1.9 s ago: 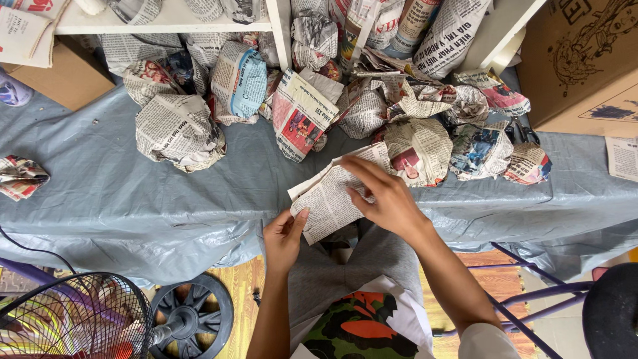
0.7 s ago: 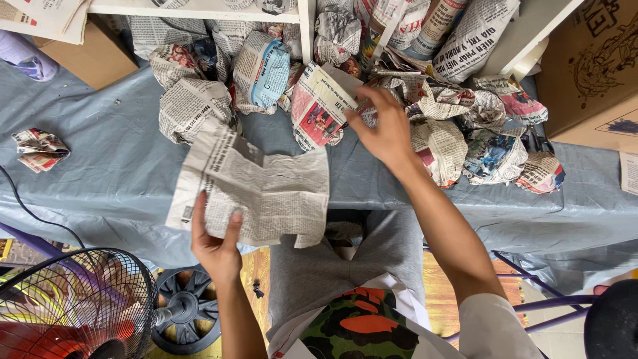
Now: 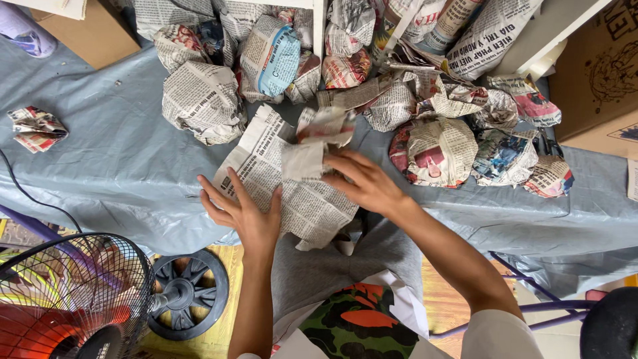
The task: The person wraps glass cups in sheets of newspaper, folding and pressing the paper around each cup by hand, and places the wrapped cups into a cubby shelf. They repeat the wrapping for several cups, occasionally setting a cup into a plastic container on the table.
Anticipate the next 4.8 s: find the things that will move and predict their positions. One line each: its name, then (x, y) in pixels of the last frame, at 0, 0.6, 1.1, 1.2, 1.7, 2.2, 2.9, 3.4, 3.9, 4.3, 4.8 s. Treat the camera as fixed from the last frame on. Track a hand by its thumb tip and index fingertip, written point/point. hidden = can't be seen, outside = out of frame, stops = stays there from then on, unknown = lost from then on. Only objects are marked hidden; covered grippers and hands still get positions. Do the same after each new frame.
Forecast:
black-and-white newspaper sheet: (279, 179) (259, 166) stops
newspaper sheet with red-pink photo: (317, 145) (317, 160) (325, 172) (322, 163) (323, 159) (337, 168) (346, 164) (351, 157) (336, 147) (325, 145) (325, 145)
left hand: (280, 192)/(233, 171) (301, 189)/(280, 153) (300, 185)/(302, 166) (301, 179)/(301, 159) (307, 170)/(303, 153) (353, 198)/(341, 162) (316, 174)/(315, 144) (303, 171)/(304, 164) (306, 164)/(293, 154) (314, 155)/(300, 143) (315, 166)/(308, 136)
right hand: (335, 179)/(328, 174) (339, 186)/(354, 170) (350, 205)/(342, 206) (351, 200)/(341, 202) (349, 169)/(350, 159) (345, 180)/(345, 158) (374, 171)/(378, 150) (407, 147)/(402, 139) (391, 128)/(377, 109) (362, 148)/(337, 128) (325, 178)/(316, 138)

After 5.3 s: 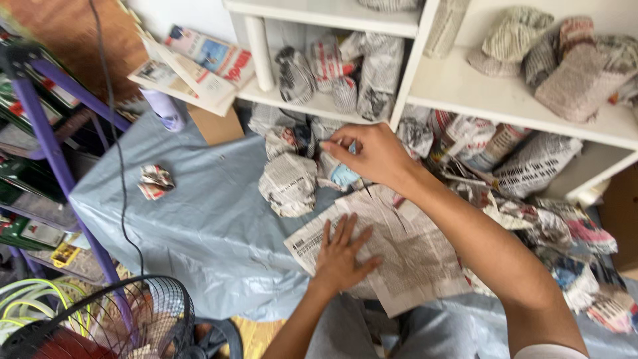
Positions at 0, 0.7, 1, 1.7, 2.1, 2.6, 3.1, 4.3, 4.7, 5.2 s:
black-and-white newspaper sheet: (310, 242) (310, 242) (310, 242) (310, 242) (319, 255) (331, 249) (350, 245) (318, 242) (320, 236) (320, 235)
newspaper sheet with red-pink photo: (404, 249) (404, 249) (404, 249) (404, 249) (400, 236) (402, 232) (405, 231) (409, 242) (405, 241) (405, 257)
clear glass cup with blue print: hidden outside (316, 50) (386, 245) (378, 253) (373, 245) hidden hidden hidden hidden
left hand: (381, 261)/(370, 227) (375, 207)/(358, 181) (381, 259)/(365, 224) (334, 282)/(307, 268) (351, 300)/(352, 289) (373, 303)/(388, 286) (396, 301)/(401, 255) (402, 280)/(383, 236) (405, 272)/(383, 237) (382, 295)/(380, 245)
right hand: (329, 150)/(332, 142) outside (303, 76)/(334, 51) (376, 267)/(399, 225) (368, 272)/(379, 233) (382, 268)/(372, 242) (399, 252)/(386, 243) (384, 281)/(394, 242) (388, 273)/(395, 240) (389, 277)/(399, 248)

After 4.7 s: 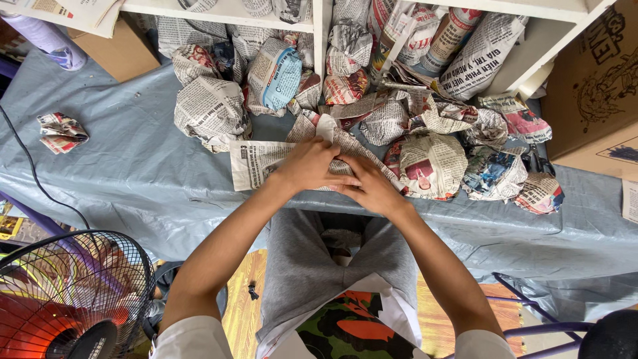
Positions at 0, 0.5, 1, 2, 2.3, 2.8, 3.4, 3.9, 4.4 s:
black-and-white newspaper sheet: (264, 164) (263, 162) (269, 173) (276, 189) hidden hidden hidden hidden hidden
newspaper sheet with red-pink photo: (334, 152) (333, 167) (330, 180) (318, 211) (344, 268) (353, 291) (359, 290) (355, 299) (353, 278)
left hand: (352, 185)/(330, 155) (332, 210)/(327, 163) (327, 207)/(334, 164) (311, 223)/(305, 190) (320, 253)/(322, 243) (342, 281)/(348, 278) (345, 275)/(350, 267) (358, 300)/(335, 287) (340, 285)/(357, 225)
right hand: (334, 189)/(340, 157) (334, 192)/(346, 164) (320, 211)/(335, 161) (332, 222)/(332, 193) (354, 261)/(338, 241) (374, 301)/(359, 253) (366, 300)/(359, 254) (372, 292)/(346, 281) (376, 252)/(351, 247)

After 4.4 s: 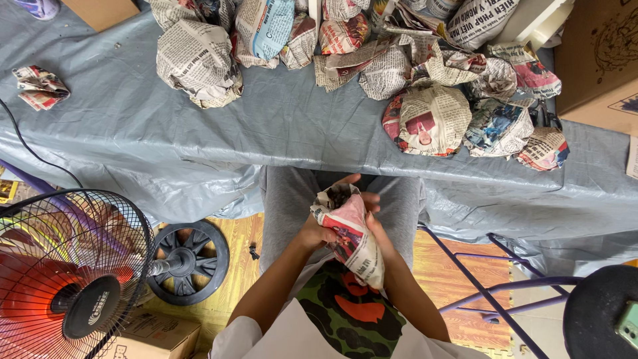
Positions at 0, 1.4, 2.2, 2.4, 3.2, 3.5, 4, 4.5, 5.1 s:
newspaper sheet with red-pink photo: (349, 234) (336, 219) (367, 131) (382, 119) (469, 55) (494, 16) (455, 11) (437, 23) (438, 22)
folded newspaper with orange print: (412, 22) (412, 22) (412, 22) (412, 22) (412, 22) (422, 30) (413, 51) (399, 55) (417, 49)
left hand: (335, 240)/(354, 183) (350, 230)/(336, 184) (380, 139)/(380, 128) (378, 118)/(393, 117) (471, 39)/(485, 58) (438, 61)/(439, 38) (407, 75)/(411, 68) (380, 47)/(386, 42) (389, 53)/(393, 43)
right hand: (373, 211)/(348, 207) (348, 220)/(340, 207) (383, 170)/(392, 149) (376, 171)/(391, 144) (461, 91)/(497, 36) (477, 48)/outside (440, 41)/outside (425, 37)/outside (435, 35)/outside

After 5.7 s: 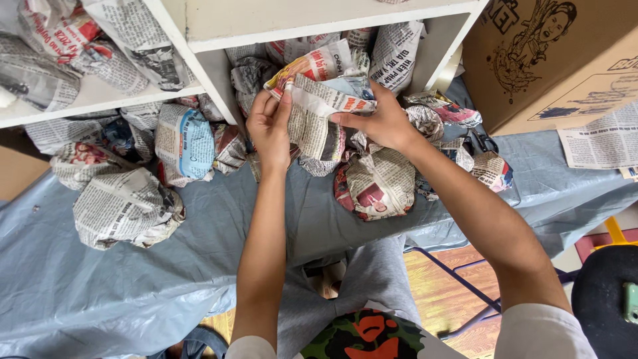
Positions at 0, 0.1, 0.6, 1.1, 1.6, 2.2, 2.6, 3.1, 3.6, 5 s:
folded newspaper with orange print: (321, 98) (318, 101) (250, 163) (249, 209) (245, 212) (246, 224) (235, 222) (262, 250) (200, 238) (175, 104)
left hand: (287, 95)/(281, 85) (288, 101)/(271, 83) (236, 185)/(228, 175) (227, 221)/(219, 215) (236, 224)/(229, 212) (234, 225)/(229, 211) (240, 221)/(236, 203) (259, 241)/(260, 222) (200, 233)/(203, 224) outside
right hand: (336, 121)/(346, 89) (331, 117)/(338, 97) (287, 139)/(289, 134) (294, 192)/(285, 180) (291, 212)/(284, 187) (296, 202)/(281, 184) (271, 258)/(249, 231) (276, 242)/(260, 211) (237, 206)/(225, 210) (221, 124)/(207, 105)

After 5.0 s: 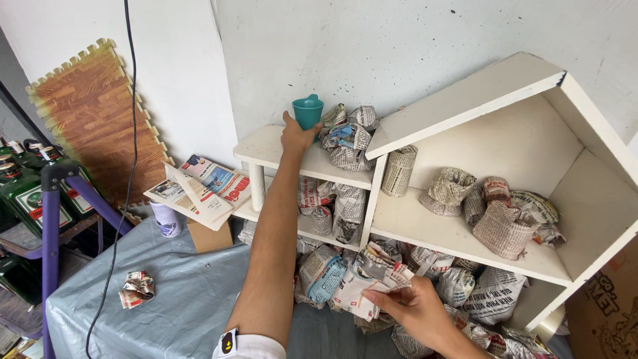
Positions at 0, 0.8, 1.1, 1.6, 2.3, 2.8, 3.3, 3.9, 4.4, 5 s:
folded newspaper with orange print: (372, 281) (386, 310) (352, 336) (351, 356) outside outside outside hidden hidden hidden
teal plastic cup: (308, 113) (331, 316) (347, 357) (350, 355) outside outside (351, 357) outside outside outside
folded brownish newspaper piece: (387, 323) (387, 323) (387, 323) (387, 323) (387, 323) (387, 323) (383, 330) outside (356, 353) (360, 353)
left hand: (330, 119)/(282, 101) (351, 338)/(327, 313) outside/(337, 346) outside/(337, 336) outside outside outside outside/(333, 343) (344, 355)/(343, 349) outside
right hand: (373, 297)/(368, 281) (388, 319)/(388, 304) (365, 347)/(363, 329) outside/(357, 353) outside outside (389, 349)/(382, 332) outside outside/(358, 351) outside

